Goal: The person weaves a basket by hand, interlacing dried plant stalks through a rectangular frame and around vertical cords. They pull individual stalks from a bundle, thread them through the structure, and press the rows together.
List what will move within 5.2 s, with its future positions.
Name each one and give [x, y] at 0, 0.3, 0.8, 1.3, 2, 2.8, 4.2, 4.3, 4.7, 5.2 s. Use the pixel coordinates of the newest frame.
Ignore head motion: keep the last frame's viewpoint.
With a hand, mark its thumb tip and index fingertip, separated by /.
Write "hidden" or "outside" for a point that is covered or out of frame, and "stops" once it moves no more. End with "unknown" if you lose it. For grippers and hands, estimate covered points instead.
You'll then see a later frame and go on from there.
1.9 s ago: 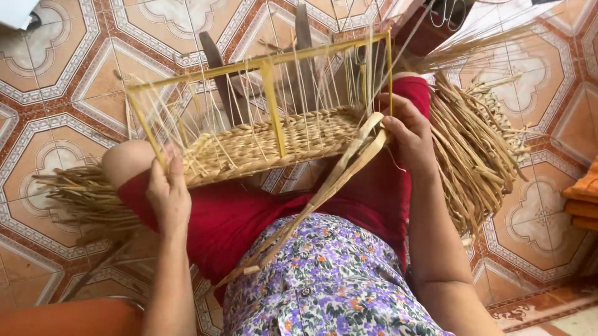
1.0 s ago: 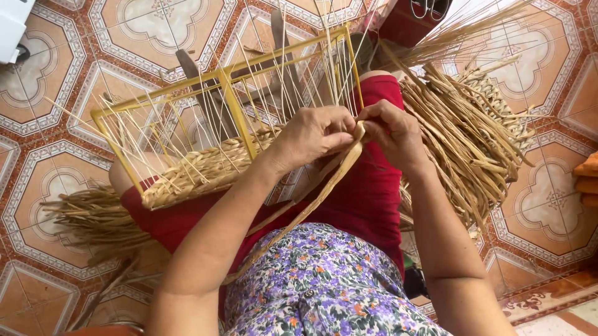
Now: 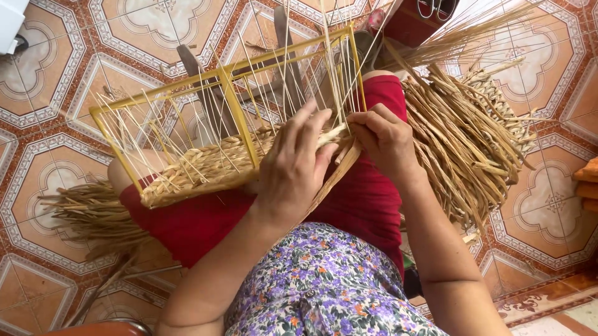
dried weaving stalks: [335, 173] [333, 177] [330, 178] [288, 174] [268, 169] [266, 101] [254, 182] [254, 175] [303, 160] [335, 102]
left hand: [335, 144]/[325, 111] [333, 157]/[326, 129] [315, 148]/[317, 145] [345, 147]/[336, 136] [344, 149]/[338, 133] [343, 141]/[338, 136] [322, 156]/[309, 145] [319, 155]/[311, 150] [285, 181]/[287, 177] [327, 123]/[338, 123]
right hand: [355, 125]/[352, 116] [364, 130]/[353, 119] [361, 115]/[367, 112] [375, 111]/[373, 107] [361, 111]/[364, 110] [345, 132]/[349, 123] [339, 122]/[339, 119] [340, 122]/[340, 116] [336, 151]/[326, 130] [339, 135]/[339, 129]

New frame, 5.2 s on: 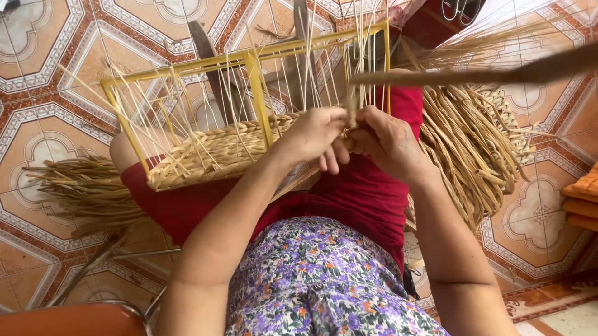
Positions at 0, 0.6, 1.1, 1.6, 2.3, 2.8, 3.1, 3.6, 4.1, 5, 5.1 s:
dried weaving stalks: [352, 98] [348, 101] [292, 128] [280, 172] [244, 160] [282, 96] [243, 141] [243, 168] [290, 144] [231, 169] [289, 158]
left hand: [343, 119]/[352, 119] [316, 145]/[320, 125] [320, 127]/[324, 126] [306, 201]/[290, 195] [223, 174]/[264, 176] [320, 118]/[332, 119] [309, 147]/[296, 119] [317, 173]/[308, 148] [313, 172]/[291, 156] [294, 154]/[294, 144] [282, 156]/[282, 152]
right hand: [354, 132]/[354, 126] [346, 135]/[341, 126] [343, 132]/[345, 125] [344, 124]/[348, 118] [335, 141]/[336, 131] [342, 124]/[339, 120] [330, 134]/[328, 129] [332, 126]/[336, 120] [318, 142]/[317, 133] [319, 139]/[315, 132] [317, 136]/[319, 127]

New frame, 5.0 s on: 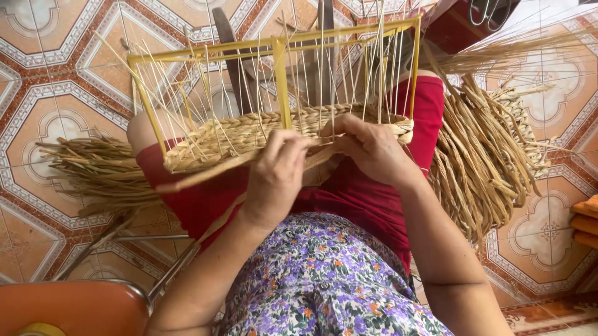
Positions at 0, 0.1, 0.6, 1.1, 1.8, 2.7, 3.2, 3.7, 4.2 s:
dried weaving stalks: [245, 161] [303, 154] [220, 170] [301, 62] [225, 166] [315, 81] [274, 157] [283, 156] [291, 158]
left hand: [309, 149]/[310, 139] [296, 150]/[297, 146] [293, 153]/[297, 140] [324, 128]/[327, 128] [291, 160]/[282, 139] [314, 129]/[312, 125] [283, 166]/[271, 151] [278, 163]/[268, 149] [290, 176]/[282, 154]
right hand: [335, 136]/[331, 129] [334, 133]/[336, 124] [323, 146]/[319, 128] [334, 130]/[336, 124] [324, 131]/[327, 128] [323, 129]/[321, 124] [311, 135]/[316, 130] [309, 135]/[313, 128] [312, 131]/[318, 121]

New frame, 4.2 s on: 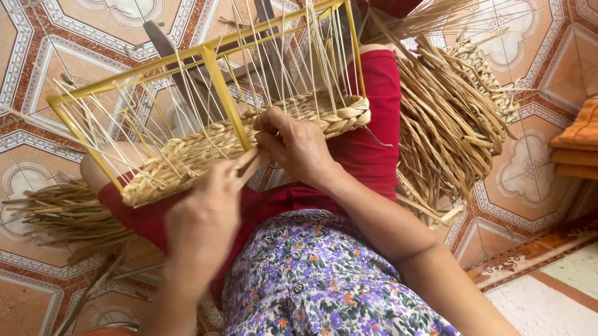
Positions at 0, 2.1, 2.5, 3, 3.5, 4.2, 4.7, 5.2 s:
dried weaving stalks: [245, 168] [131, 227] [172, 216] [172, 216] [181, 226] [179, 219] [214, 181] [232, 187]
left hand: [248, 186]/[236, 166] outside [263, 156]/[256, 143] [257, 152]/[253, 144] [264, 148]/[256, 146] [251, 160]/[248, 151] [194, 177]/[203, 195] [237, 125]/[237, 98]
right hand: [260, 136]/[263, 126] [270, 129]/[258, 109] [278, 139]/[279, 135] [290, 157]/[291, 153] [273, 174]/[274, 168] [269, 116]/[276, 116] [253, 152]/[246, 139] [260, 122]/[261, 104]

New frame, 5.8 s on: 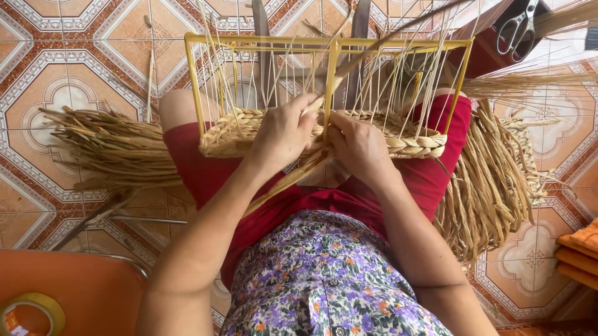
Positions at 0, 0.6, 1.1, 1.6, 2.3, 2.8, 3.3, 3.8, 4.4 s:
dried weaving stalks: [294, 175] [278, 165] [266, 157] [213, 160] [268, 111] [208, 170] [209, 167] [262, 96] [210, 163]
left hand: [315, 114]/[315, 104] [215, 145]/[229, 141] [314, 202]/[294, 174] [286, 145]/[295, 139] [303, 123]/[310, 130] [281, 147]/[268, 137] [282, 160]/[279, 142] [295, 138]/[293, 141] [281, 155]/[268, 125]
right hand: [330, 127]/[333, 128] [361, 123]/[353, 114] [335, 133]/[338, 126] [318, 159]/[310, 135] [327, 133]/[326, 127] [314, 144]/[311, 130] [317, 149]/[311, 133] [309, 138]/[309, 123] [303, 140]/[293, 131]

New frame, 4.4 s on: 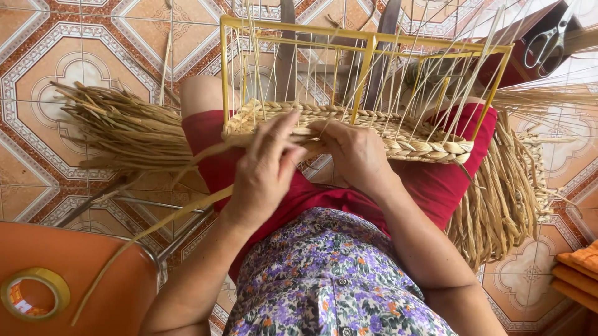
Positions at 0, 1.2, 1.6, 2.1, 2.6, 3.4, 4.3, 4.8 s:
dried weaving stalks: [229, 149] [254, 110] [251, 88] [274, 146] [276, 140] [299, 87] [242, 126] [242, 141]
left hand: [303, 148]/[294, 116] [296, 126]/[290, 132] [276, 100]/[300, 108] [269, 152]/[251, 153] [269, 148]/[267, 123] [288, 109]/[288, 107] [269, 150]/[273, 128] [235, 156]/[226, 133]
right hand: [323, 135]/[314, 124] [310, 129]/[314, 121] [311, 121]/[310, 117] [305, 124]/[308, 118] [290, 154]/[289, 124] [309, 121]/[305, 114] [289, 124]/[290, 113] [271, 141]/[265, 129]

